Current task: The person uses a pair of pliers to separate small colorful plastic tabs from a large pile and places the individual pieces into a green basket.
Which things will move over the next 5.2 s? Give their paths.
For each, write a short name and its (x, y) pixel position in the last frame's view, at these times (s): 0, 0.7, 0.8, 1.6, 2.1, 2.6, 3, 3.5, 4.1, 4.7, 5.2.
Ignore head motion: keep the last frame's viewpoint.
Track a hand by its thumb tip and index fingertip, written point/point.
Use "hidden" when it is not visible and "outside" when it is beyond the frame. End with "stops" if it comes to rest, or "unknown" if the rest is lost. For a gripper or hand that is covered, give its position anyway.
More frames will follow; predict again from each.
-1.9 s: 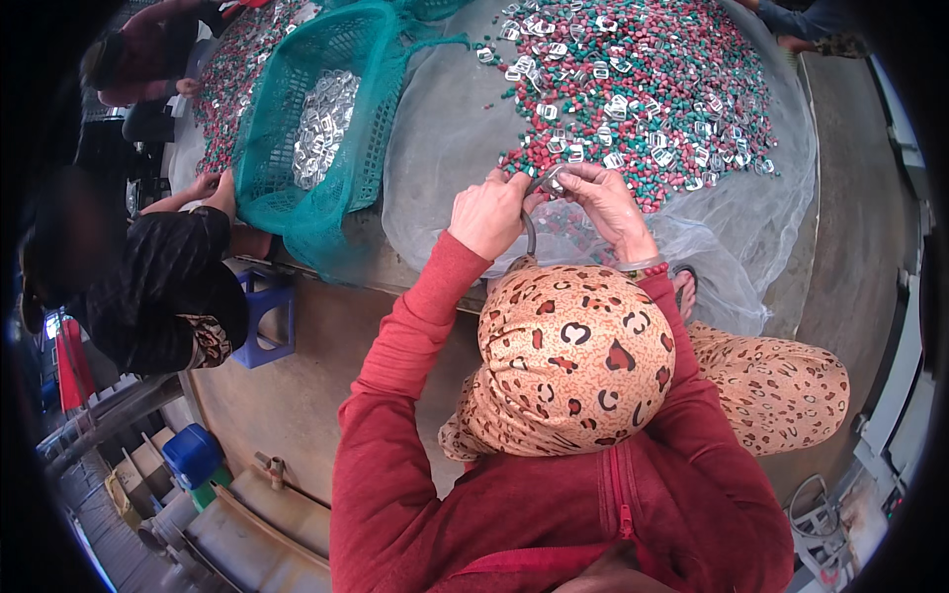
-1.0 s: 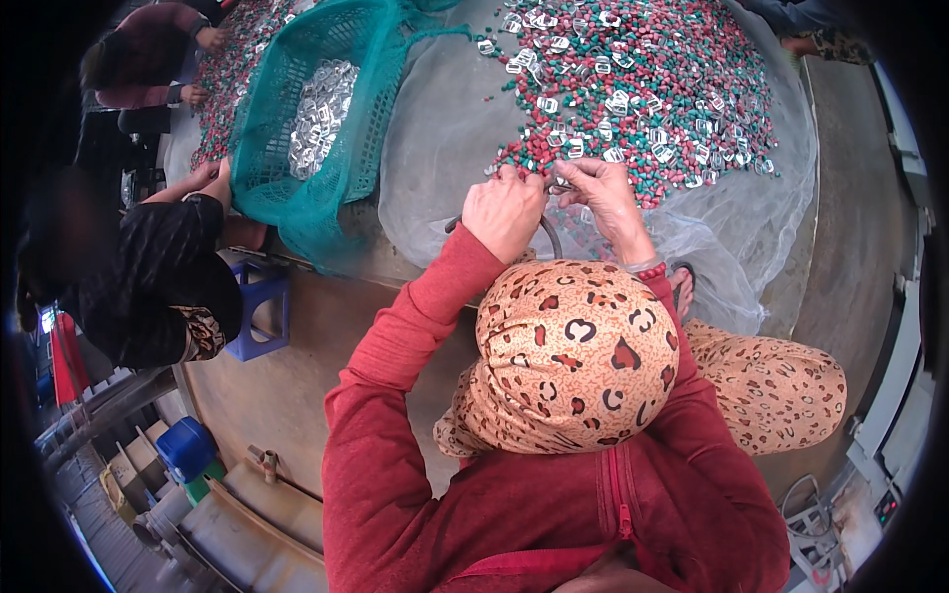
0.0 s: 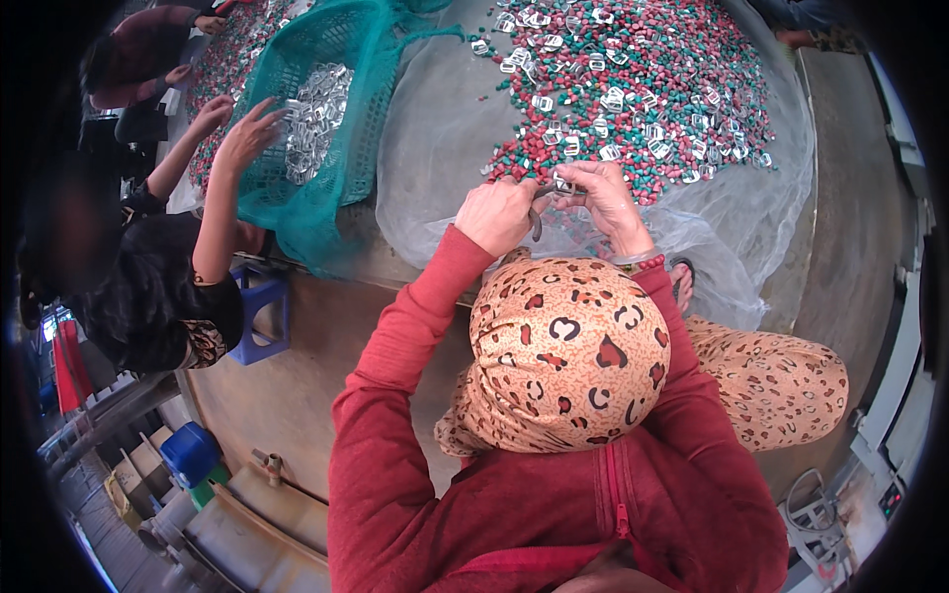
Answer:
metal pliers: (534, 202) (521, 163) (520, 164) (514, 171) (504, 164) (540, 182) (538, 190) (534, 191) (535, 204) (516, 185) (500, 174)
silver metal buckles: (564, 184) (559, 145) (557, 146) (565, 135) (561, 135) (568, 145) (561, 149) (558, 151) (550, 162) (560, 152) (539, 162)
left hand: (544, 201)/(524, 196) (539, 156)/(525, 143) (539, 157)/(527, 143) (543, 157)/(525, 133) (533, 153)/(527, 142) (547, 174)/(542, 159) (545, 181)/(535, 164) (542, 178)/(534, 171) (537, 185)/(524, 181) (530, 165)/(519, 160) (528, 170)/(524, 162)
right hand: (563, 166)/(555, 173) (566, 137)/(549, 139) (567, 140)/(550, 142) (580, 145)/(575, 130) (569, 145)/(565, 124) (568, 156)/(571, 130) (563, 159)/(562, 139) (561, 156)/(560, 142) (554, 168)/(555, 152) (569, 154)/(564, 141) (563, 157)/(547, 136)

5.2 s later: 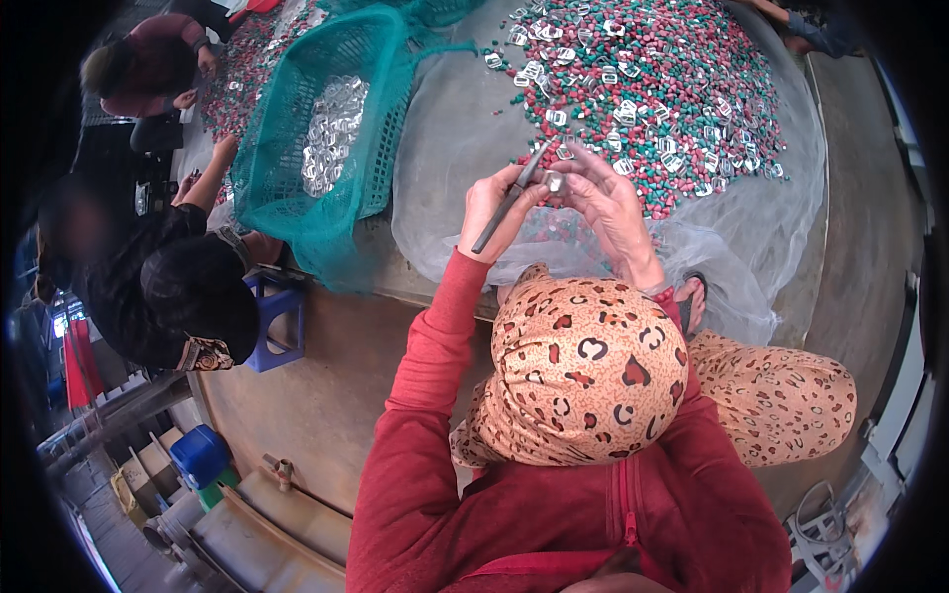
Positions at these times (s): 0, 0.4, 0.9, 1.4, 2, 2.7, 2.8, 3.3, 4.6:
metal pliers: (515, 193) (533, 216) (540, 222) (523, 210) (529, 207) (536, 213) (538, 219) (520, 217) (535, 206)
silver metal buckles: (553, 181) (572, 172) (560, 184) (554, 164) (569, 181) (562, 191) (565, 192) (557, 208) (558, 179)
left hand: (542, 189)/(537, 180) (549, 205)/(539, 197) (548, 206)/(528, 211) (538, 193)/(516, 206) (552, 199)/(533, 202) (545, 207)/(530, 195) (547, 209)/(535, 196) (542, 217)/(526, 220) (546, 204)/(527, 203)
right hand: (577, 176)/(560, 154) (588, 169)/(575, 161) (566, 170)/(548, 169) (573, 149)/(543, 147) (583, 169)/(562, 162) (571, 193)/(561, 180) (567, 189)/(558, 179) (557, 193)/(549, 199) (566, 166)/(552, 170)

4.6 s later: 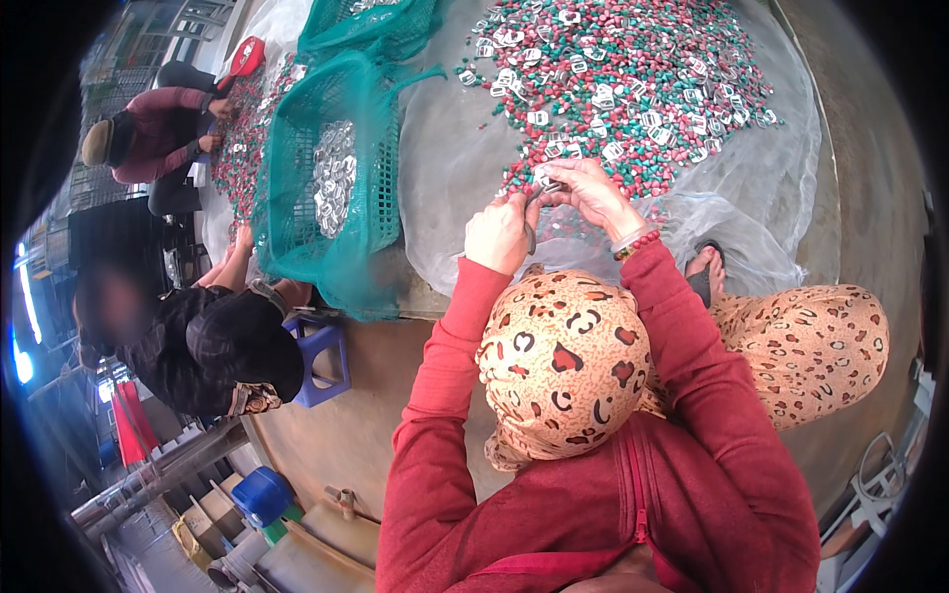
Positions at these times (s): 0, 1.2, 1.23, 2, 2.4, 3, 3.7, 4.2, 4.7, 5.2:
metal pliers: (528, 211) (465, 205) (467, 201) (507, 185) (501, 185) (495, 179) (524, 206) (520, 207) (542, 218) (506, 224)
silver metal buckles: (546, 179) (531, 160) (533, 159) (524, 166) (520, 176) (542, 163) (531, 160) (544, 176) (544, 187) (567, 180)
left hand: (537, 206)/(520, 209) (489, 193)/(477, 203) (493, 188)/(481, 195) (517, 180)/(497, 180) (499, 186)/(486, 191) (519, 185)/(506, 161) (525, 193)/(515, 180) (531, 196)/(519, 204) (545, 210)/(527, 214) (528, 204)/(527, 221)
right hand: (550, 166)/(538, 172) (536, 156)/(526, 157) (538, 156)/(528, 157) (527, 160)/(527, 159) (514, 170)/(519, 170) (553, 160)/(540, 149) (539, 163)/(534, 156) (552, 164)/(538, 164) (556, 175)/(544, 177) (573, 166)/(559, 172)

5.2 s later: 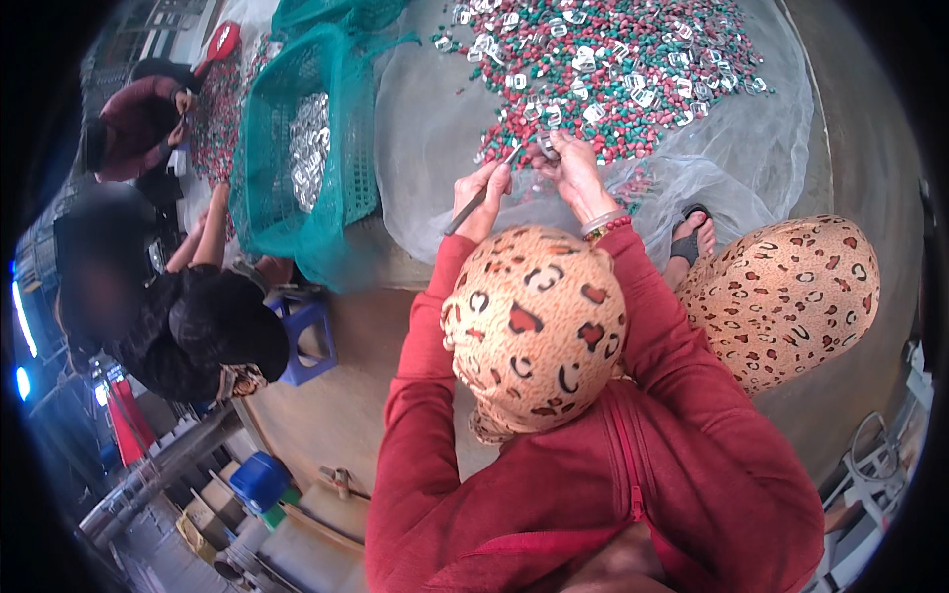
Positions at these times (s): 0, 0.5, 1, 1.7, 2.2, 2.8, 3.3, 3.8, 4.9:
metal pliers: (483, 190) (505, 177) (509, 191) (509, 195) (508, 166) (512, 186) (504, 154) (494, 164) (465, 152)
silver metal buckles: (546, 147) (525, 139) (540, 158) (534, 160) (529, 144) (524, 171) (521, 134) (512, 158) (505, 136)
left hand: (506, 170)/(505, 187) (514, 165)/(499, 172) (526, 167)/(522, 180) (523, 176)/(510, 185) (510, 161)/(508, 143) (516, 182)/(508, 163) (516, 155)/(501, 149) (508, 165)/(490, 161) (487, 134)/(491, 140)
right hand: (552, 133)/(538, 139) (536, 132)/(519, 130) (549, 138)/(537, 140) (539, 145)/(526, 148) (531, 142)/(521, 131) (525, 164)/(512, 168) (523, 136)/(522, 143) (517, 155)/(522, 153) (503, 141)/(501, 133)

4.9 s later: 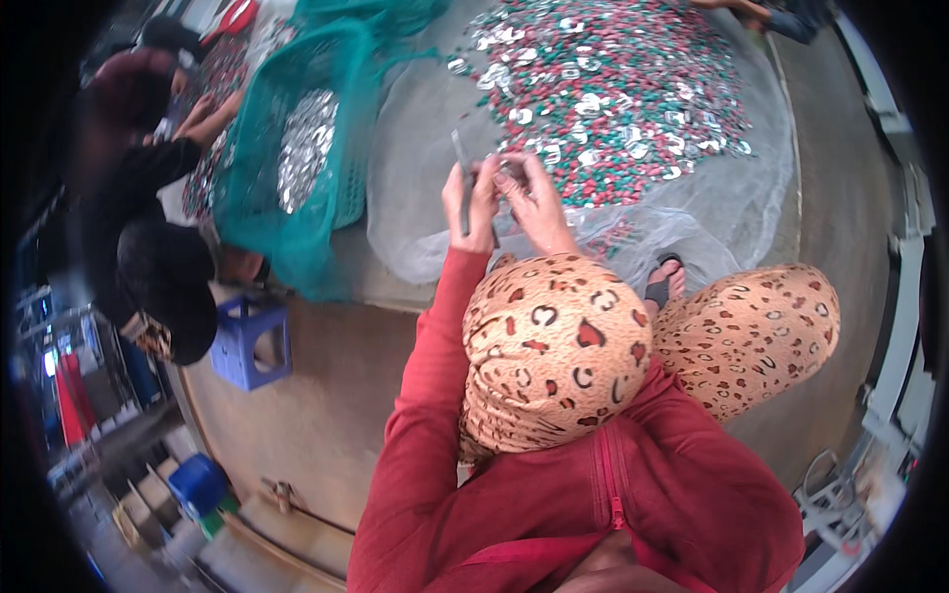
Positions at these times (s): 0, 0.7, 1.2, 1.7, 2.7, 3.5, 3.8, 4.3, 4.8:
metal pliers: (467, 178) (508, 198) (437, 216) (433, 226) (450, 202) (449, 225) (456, 210) (463, 208) (470, 211)
silver metal buckles: (506, 168) (530, 162) (489, 175) (455, 192) (465, 176) (474, 200) (473, 187) (486, 189) (479, 191)
left hand: (490, 163)/(492, 170) (514, 192)/(506, 184) (446, 202)/(441, 207) (436, 208)/(436, 212) (453, 194)/(447, 189) (470, 214)/(472, 225) (463, 206)/(451, 213) (467, 203)/(456, 210) (470, 205)/(463, 205)
right hand: (504, 172)/(502, 164) (541, 167)/(533, 152) (490, 175)/(485, 170) (458, 193)/(455, 190) (466, 164)/(464, 172) (468, 189)/(469, 202) (473, 168)/(461, 184) (485, 172)/(479, 171) (481, 179)/(470, 180)

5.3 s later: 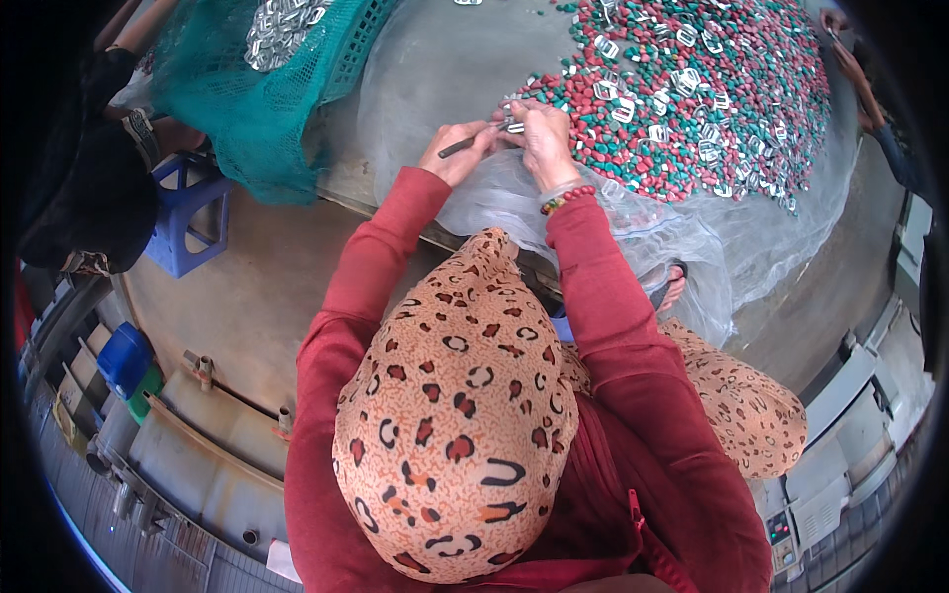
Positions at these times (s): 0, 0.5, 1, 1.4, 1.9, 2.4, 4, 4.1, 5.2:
metal pliers: (472, 141) (523, 149) (516, 146) (476, 152) (480, 136) (500, 126) (513, 132) (513, 132) (503, 136)
silver metal buckles: (513, 122) (543, 112) (526, 111) (522, 121) (533, 108) (530, 119) (557, 119) stops
left hand: (492, 131)/(491, 142) (526, 130)/(504, 130) (517, 129)/(494, 132) (499, 131)/(494, 156) (511, 121)/(493, 142) (517, 127)/(516, 102) (538, 131)/(539, 106) (538, 131)/(540, 107) (535, 137)/(523, 114)
right hand: (516, 105)/(504, 104) (544, 93)/(527, 99) (534, 93)/(519, 94) (522, 100)/(514, 104) (543, 84)/(517, 88) (538, 119)/(514, 110) (563, 132)/(542, 105) (563, 131)/(542, 105) (572, 92)/(539, 96)

